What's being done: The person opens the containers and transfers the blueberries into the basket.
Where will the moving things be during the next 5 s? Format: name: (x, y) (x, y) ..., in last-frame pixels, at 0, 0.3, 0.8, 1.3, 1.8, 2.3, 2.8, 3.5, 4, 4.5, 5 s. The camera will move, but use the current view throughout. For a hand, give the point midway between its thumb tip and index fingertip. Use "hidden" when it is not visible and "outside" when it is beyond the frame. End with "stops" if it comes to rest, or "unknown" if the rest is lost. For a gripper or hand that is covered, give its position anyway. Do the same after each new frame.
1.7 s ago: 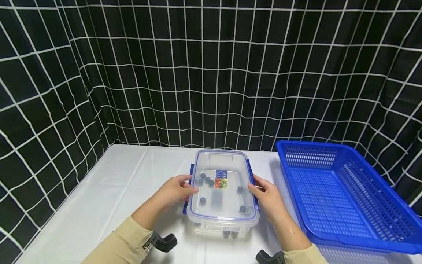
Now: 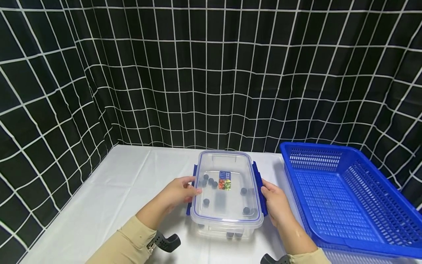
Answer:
clear plastic lid with blue seal and label: (226, 186) (226, 186) (226, 186) (226, 186) (226, 186) (226, 185) (226, 185) (226, 184) (230, 184) (231, 182) (232, 180)

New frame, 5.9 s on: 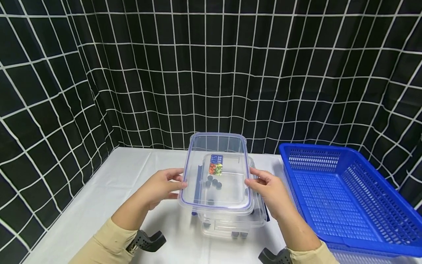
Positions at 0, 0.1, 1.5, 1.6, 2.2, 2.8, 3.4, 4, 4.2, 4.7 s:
clear plastic lid with blue seal and label: (217, 169) (211, 168) (148, 172) (146, 174) (137, 188) (144, 196) (148, 197) stops
left hand: (198, 174) (193, 172) (135, 180) (133, 180) (125, 193) (134, 199) (137, 198) (136, 194) (136, 191) (140, 183)
right hand: (253, 171) (248, 169) (189, 175) (186, 175) (175, 191) (180, 197) (184, 197) (184, 194) (183, 191) (182, 180)

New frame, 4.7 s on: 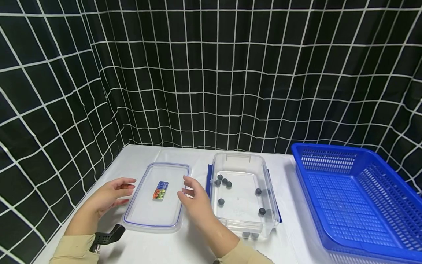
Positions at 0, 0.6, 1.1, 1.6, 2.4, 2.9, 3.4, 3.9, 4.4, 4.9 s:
left hand: (151, 181) (169, 169) (194, 162) (210, 171) (222, 181) (222, 183) (222, 186) (218, 186) stops
right hand: (192, 179) (226, 159) (253, 156) (263, 161) (264, 164) (264, 161) (253, 154) (242, 152) (235, 155) (230, 160)

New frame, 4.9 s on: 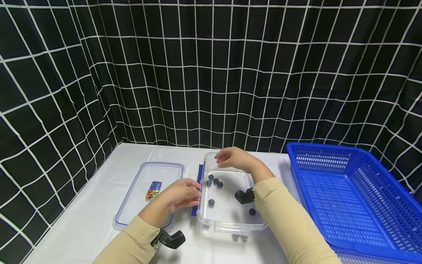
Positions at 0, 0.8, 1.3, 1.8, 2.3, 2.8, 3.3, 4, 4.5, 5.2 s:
dark blueberry: (220, 184) (220, 184) (220, 185) (222, 189) (216, 181) (220, 172) (232, 159) (269, 146) (303, 151) (336, 167)
right hand: (225, 160) (226, 175) (228, 181) (231, 183) (227, 177) (228, 168) (239, 158) (272, 145) (301, 149) (330, 163)

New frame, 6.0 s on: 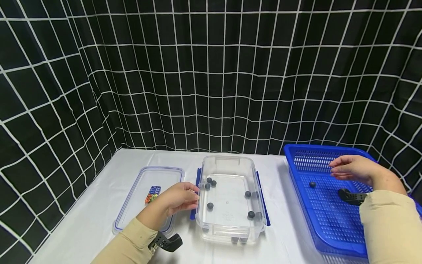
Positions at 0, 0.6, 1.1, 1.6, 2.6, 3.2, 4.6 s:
right hand: (328, 165) (327, 154) (293, 142) (255, 145) (221, 163) (222, 173) (225, 181)

